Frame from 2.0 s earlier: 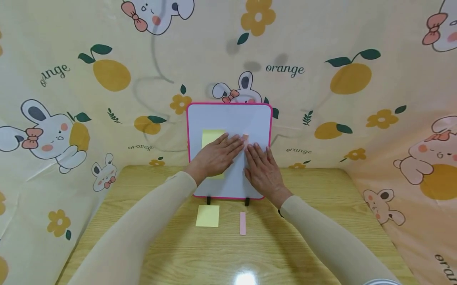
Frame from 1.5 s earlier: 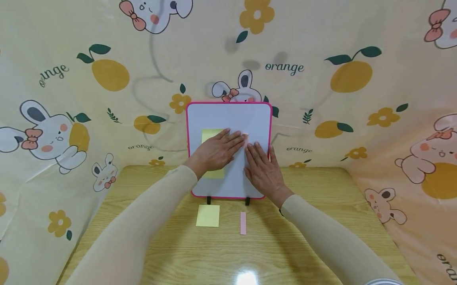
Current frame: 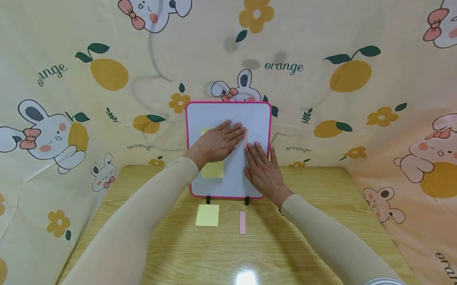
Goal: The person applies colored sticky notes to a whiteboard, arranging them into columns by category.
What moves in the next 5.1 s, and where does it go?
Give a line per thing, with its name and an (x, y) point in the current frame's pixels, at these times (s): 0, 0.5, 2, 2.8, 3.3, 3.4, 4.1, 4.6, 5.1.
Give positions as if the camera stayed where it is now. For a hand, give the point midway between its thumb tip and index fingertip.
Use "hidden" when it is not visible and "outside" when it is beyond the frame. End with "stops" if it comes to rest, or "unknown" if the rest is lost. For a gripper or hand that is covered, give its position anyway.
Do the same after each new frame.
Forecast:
left hand: (244, 141) (246, 143) (242, 143) (243, 147) (243, 151) (242, 153) (237, 175) (229, 194) (235, 213)

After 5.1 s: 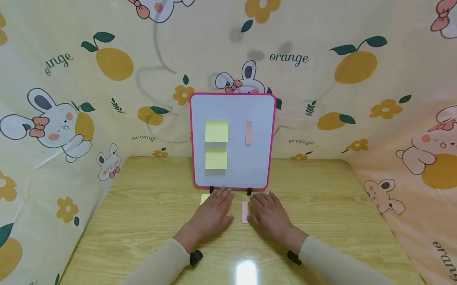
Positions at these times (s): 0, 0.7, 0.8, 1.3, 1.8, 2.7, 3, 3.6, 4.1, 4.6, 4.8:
left hand: (238, 204) (241, 218) stops
right hand: (254, 207) (251, 215) (250, 216) (249, 219) (250, 219) (250, 223) (250, 223) (250, 221) (250, 219) (250, 215) (251, 213)

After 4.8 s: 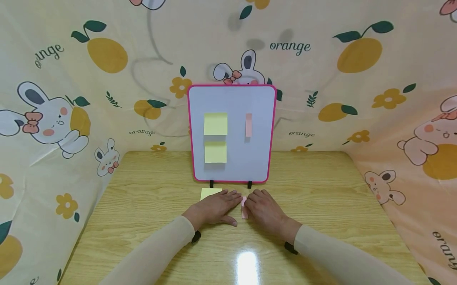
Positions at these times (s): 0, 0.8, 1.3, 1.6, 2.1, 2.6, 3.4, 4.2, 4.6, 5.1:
narrow pink sticky note: (243, 205) (243, 203) (242, 201) (243, 201) (242, 200) (241, 194) (243, 189) (244, 175) (246, 156) (248, 148)
right hand: (251, 207) (251, 203) (250, 201) (250, 200) (251, 197) (250, 188) (251, 183) (252, 177) (257, 160) (259, 153)

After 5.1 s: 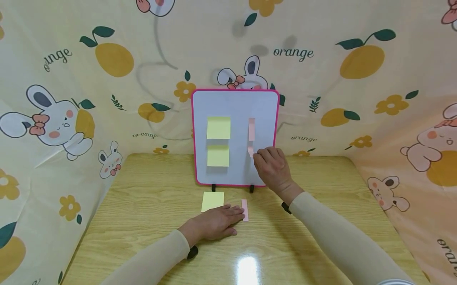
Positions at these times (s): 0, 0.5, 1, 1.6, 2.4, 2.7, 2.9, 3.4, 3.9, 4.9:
right hand: (261, 156) (261, 155) (262, 156) (260, 157) (257, 164) (258, 169) (258, 170) (258, 172) stops

